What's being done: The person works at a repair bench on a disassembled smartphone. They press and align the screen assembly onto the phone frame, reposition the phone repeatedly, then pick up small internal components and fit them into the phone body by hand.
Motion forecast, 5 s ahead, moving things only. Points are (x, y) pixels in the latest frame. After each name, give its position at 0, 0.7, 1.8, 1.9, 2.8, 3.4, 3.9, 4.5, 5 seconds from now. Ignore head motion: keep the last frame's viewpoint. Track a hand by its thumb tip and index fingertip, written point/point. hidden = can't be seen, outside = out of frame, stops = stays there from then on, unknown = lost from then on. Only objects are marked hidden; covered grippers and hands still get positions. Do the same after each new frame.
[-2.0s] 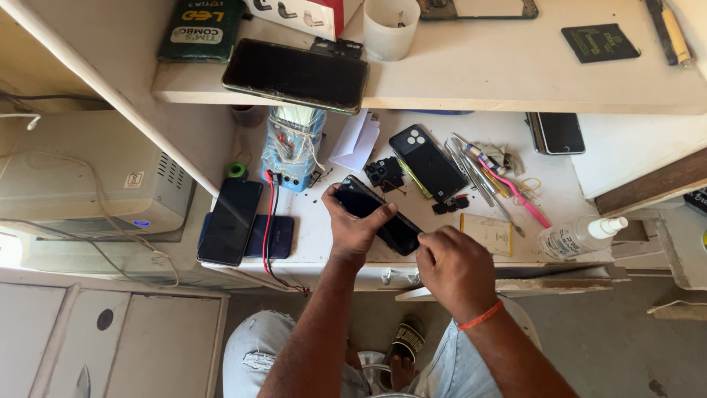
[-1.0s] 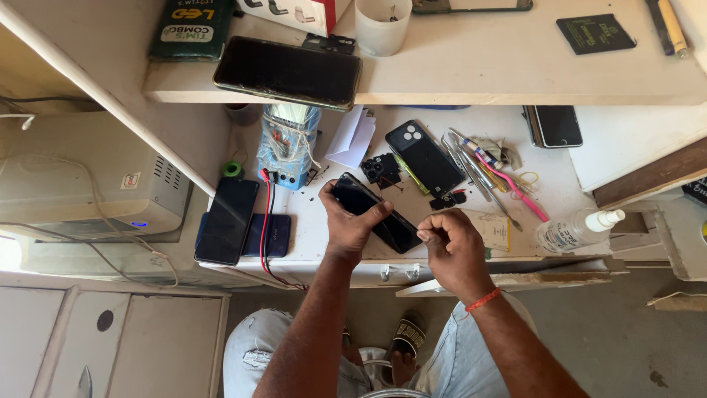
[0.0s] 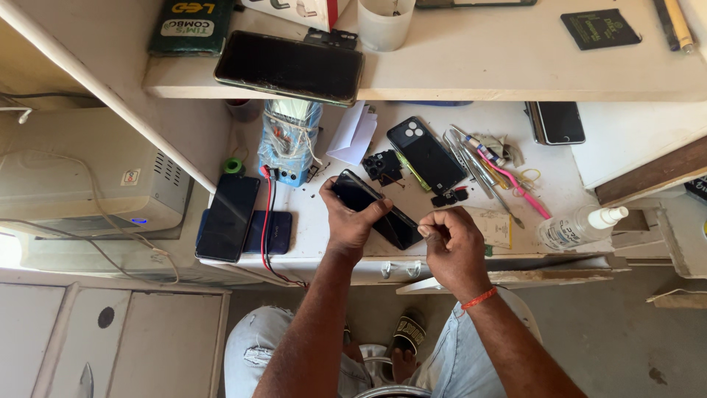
right hand: (426, 228)/(426, 225) (433, 245)/(433, 233) (427, 241)/(430, 246) (427, 240)/(431, 242) (429, 243)/(435, 247) (426, 240)/(432, 240) (425, 238)/(428, 239) (424, 235)/(427, 231) (421, 234)/(425, 229)

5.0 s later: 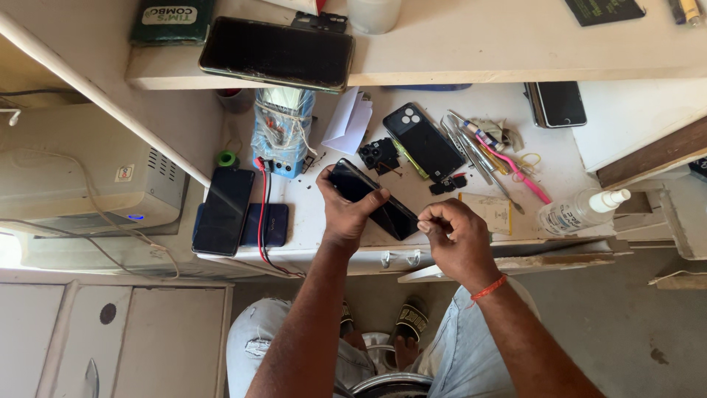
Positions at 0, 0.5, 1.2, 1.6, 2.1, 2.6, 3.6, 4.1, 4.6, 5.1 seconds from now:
black smartphone under repair: (374, 199) (375, 200) (378, 199) (384, 204) (384, 216) (376, 220) (374, 221) (375, 221) (377, 225) (377, 227)
small thin metal pry blade: hidden hidden (416, 209) (422, 210) (392, 176) (382, 184) (384, 193) hidden hidden hidden
left hand: (384, 194)/(342, 167) (384, 194)/(344, 168) (388, 191)/(346, 168) (374, 179)/(357, 175) (369, 180)/(361, 181) (358, 182)/(360, 178) (359, 183)/(359, 180) (360, 183)/(359, 180) (367, 183)/(365, 182) (369, 183)/(367, 185)
right hand: (421, 223)/(425, 218) (423, 222)/(426, 218) (427, 215)/(427, 210) (425, 212)/(425, 203) (397, 180)/(398, 168) (390, 185)/(390, 180) (387, 194)/(388, 187) (386, 196)/(385, 187) (387, 201)/(388, 198) (390, 204)/(394, 200)

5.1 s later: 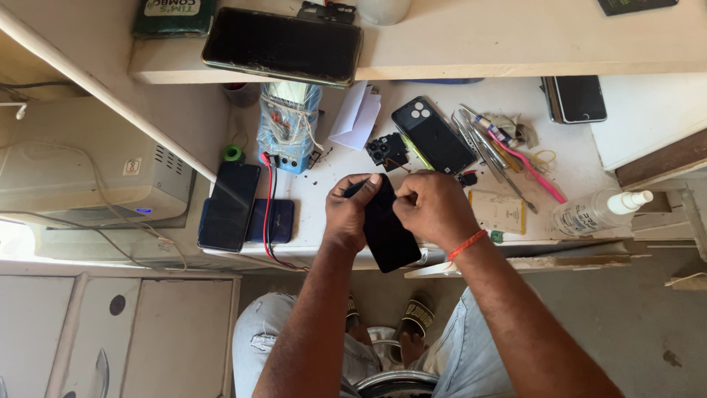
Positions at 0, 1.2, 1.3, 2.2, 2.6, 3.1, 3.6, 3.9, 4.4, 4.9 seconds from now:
black smartphone under repair: (384, 223) (365, 197) (362, 191) (377, 179) (377, 180) (376, 186) (380, 188) (383, 185) (390, 182) (394, 182)
small thin metal pry blade: hidden (376, 189) (375, 192) (394, 182) (391, 184) (383, 188) hidden hidden hidden hidden
left hand: (377, 178)/(374, 180) (335, 169)/(347, 177) (333, 166)/(346, 178) (369, 186)/(365, 161) (376, 184)/(370, 162) (369, 182)/(368, 168) (365, 181)/(369, 169) (368, 179)/(370, 169) (374, 177)/(374, 169) (373, 176)/(371, 167)
right hand: (398, 200)/(401, 196) (395, 197)/(383, 190) (396, 193)/(383, 188) (406, 179)/(395, 174) (409, 182)/(396, 177) (404, 193)/(392, 185) (404, 202)/(391, 190) (409, 201)/(398, 190) (421, 195)/(410, 185) (414, 185)/(410, 180)

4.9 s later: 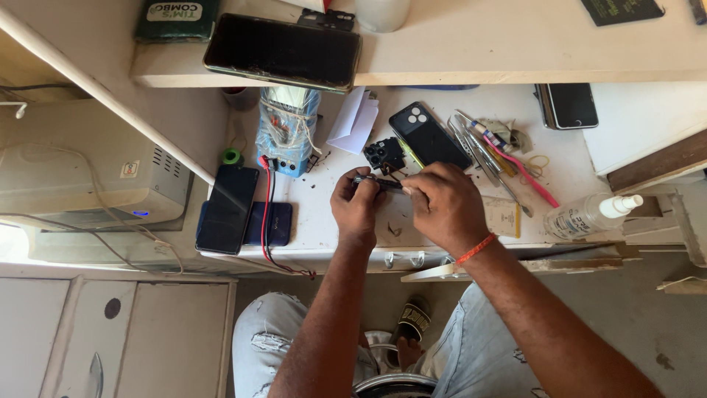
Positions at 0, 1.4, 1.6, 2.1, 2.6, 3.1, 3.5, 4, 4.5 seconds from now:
right hand: (411, 189)/(407, 184) (403, 181)/(402, 176) (404, 185)/(402, 180) (408, 181)/(403, 176) (407, 183)/(401, 178) (408, 183)/(399, 174) (406, 175)/(400, 173) stops

